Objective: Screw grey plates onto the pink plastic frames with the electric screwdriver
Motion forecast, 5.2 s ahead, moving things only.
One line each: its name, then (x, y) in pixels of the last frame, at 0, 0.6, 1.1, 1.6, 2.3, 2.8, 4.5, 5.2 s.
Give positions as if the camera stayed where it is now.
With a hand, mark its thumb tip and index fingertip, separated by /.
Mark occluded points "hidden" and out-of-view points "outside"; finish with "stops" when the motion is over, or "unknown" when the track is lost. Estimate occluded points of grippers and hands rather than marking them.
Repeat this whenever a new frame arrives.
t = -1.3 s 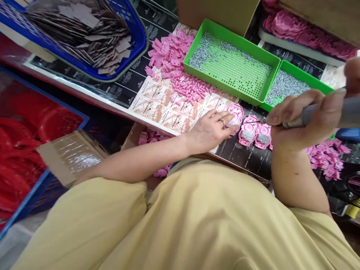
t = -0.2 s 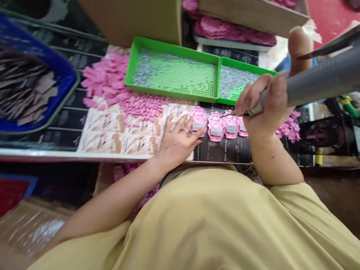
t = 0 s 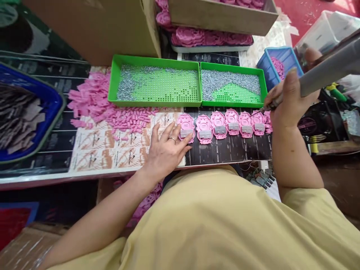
pink frame with grey plate: (186, 127) (186, 127) (179, 136) (147, 148) (140, 151) (134, 152) stops
pink frame with grey plate: (204, 128) (204, 128) (197, 135) (169, 146) (162, 150) (159, 151) stops
pink frame with grey plate: (219, 125) (219, 125) (213, 135) (188, 146) (183, 149) stops
pink frame with grey plate: (232, 121) (232, 121) (227, 132) (203, 142) stops
pink frame with grey plate: (246, 124) (246, 124) (241, 130) (218, 142) (218, 146) stops
pink frame with grey plate: (258, 123) (258, 123) (254, 128) (231, 136) (228, 147) stops
left hand: (188, 144)/(191, 136) (208, 145)/(216, 130) (211, 155)/(220, 140) (185, 167)/(195, 154) (167, 158)/(176, 145) (96, 151)/(106, 146) (118, 146)/(127, 136) (137, 161)/(149, 159)

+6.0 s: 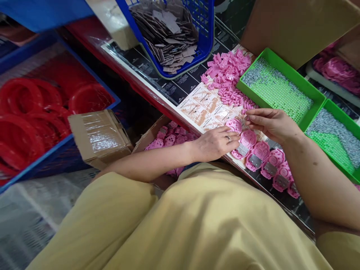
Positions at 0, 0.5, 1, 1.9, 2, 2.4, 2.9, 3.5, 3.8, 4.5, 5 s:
left hand: (234, 145)/(236, 146) (235, 144)/(235, 146) (233, 143)/(236, 145) (243, 150)/(241, 152) (242, 151)/(241, 153) (243, 151)/(246, 153) (255, 165)/(254, 165) (258, 167)/(254, 166) (256, 165)/(254, 165) (254, 164)/(253, 165) (253, 163)/(253, 165)
right hand: (248, 118)/(245, 113) (233, 114)/(236, 118) (240, 111)/(247, 116) (240, 128)/(248, 128) (239, 129)/(247, 126) (271, 130)/(271, 123) (263, 133)/(268, 138) (268, 138)/(265, 136) (261, 137)/(264, 141) (257, 137)/(265, 135) (250, 114)/(247, 117)

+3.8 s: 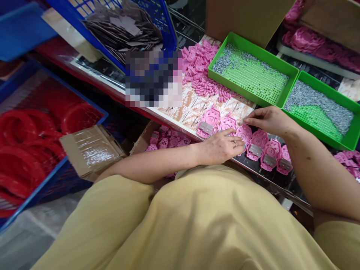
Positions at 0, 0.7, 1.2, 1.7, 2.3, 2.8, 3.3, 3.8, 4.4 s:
left hand: (239, 149)/(239, 150) (238, 149)/(239, 151) (237, 148)/(238, 151) (254, 155)/(254, 154) (255, 154)/(254, 155) (272, 135)/(276, 122) (272, 170)/(275, 159) (265, 168)/(271, 158) (270, 157)/(273, 148)
right hand: (239, 121)/(246, 125) (236, 122)/(246, 119) (226, 100)/(226, 104) (260, 123)/(259, 124) (253, 128)/(258, 120) (283, 136)/(275, 132) (277, 133)/(276, 133) (267, 136)/(267, 136) (267, 135)/(276, 133)

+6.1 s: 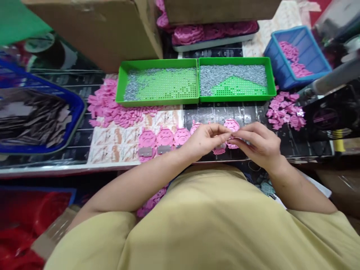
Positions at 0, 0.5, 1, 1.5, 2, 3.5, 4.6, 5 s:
small pink plastic clip: hidden hidden hidden hidden hidden (281, 126) (274, 128) (234, 126)
left hand: (241, 137)/(236, 137) (238, 157)/(245, 140) (234, 148)/(242, 142) (230, 147)/(241, 142) (232, 148)/(239, 142) (232, 147)/(240, 142) (234, 148)/(239, 143) (235, 148)/(241, 143)
right hand: (231, 141)/(233, 137) (251, 112)/(252, 112) (223, 120)/(227, 120) (224, 118)/(227, 114) (288, 140)/(284, 136) (285, 127)/(285, 126) (273, 131)/(272, 128) (241, 129)/(232, 127)

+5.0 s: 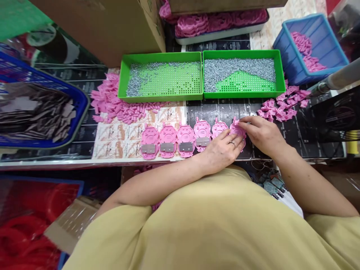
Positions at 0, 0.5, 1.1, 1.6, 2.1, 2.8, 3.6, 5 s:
small pink plastic clip: hidden hidden (259, 132) (258, 130) (216, 124) (216, 126) (217, 125) hidden
left hand: (238, 147)/(244, 141) (238, 147)/(243, 141) (236, 146)/(240, 141) (221, 152)/(224, 143) (218, 147)/(223, 141) (220, 147)/(223, 141) (219, 148)/(223, 141) (203, 148)/(208, 140)
right hand: (245, 127)/(235, 125) (243, 130)/(234, 126) (262, 132)/(263, 129) (261, 132)/(259, 131) (223, 125)/(219, 127) (224, 131)/(222, 129) (221, 128)/(223, 129) (201, 124)/(199, 123)

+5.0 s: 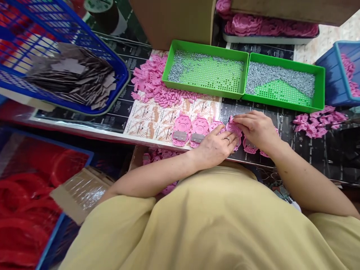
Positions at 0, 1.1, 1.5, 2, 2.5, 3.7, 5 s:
small pink plastic clip: hidden hidden (295, 124) (215, 106) (207, 104) stops
left hand: (233, 146)/(238, 139) (235, 146)/(237, 139) (234, 147)/(237, 139) (212, 138)/(214, 132) (210, 124)/(216, 122) (211, 144)/(217, 139) (219, 148)/(219, 138)
right hand: (235, 123)/(230, 122) (242, 124)/(238, 121) (296, 127)/(293, 119) (220, 106)/(215, 100) (213, 115)/(215, 106) (226, 128)/(223, 126) (242, 117)/(238, 113)

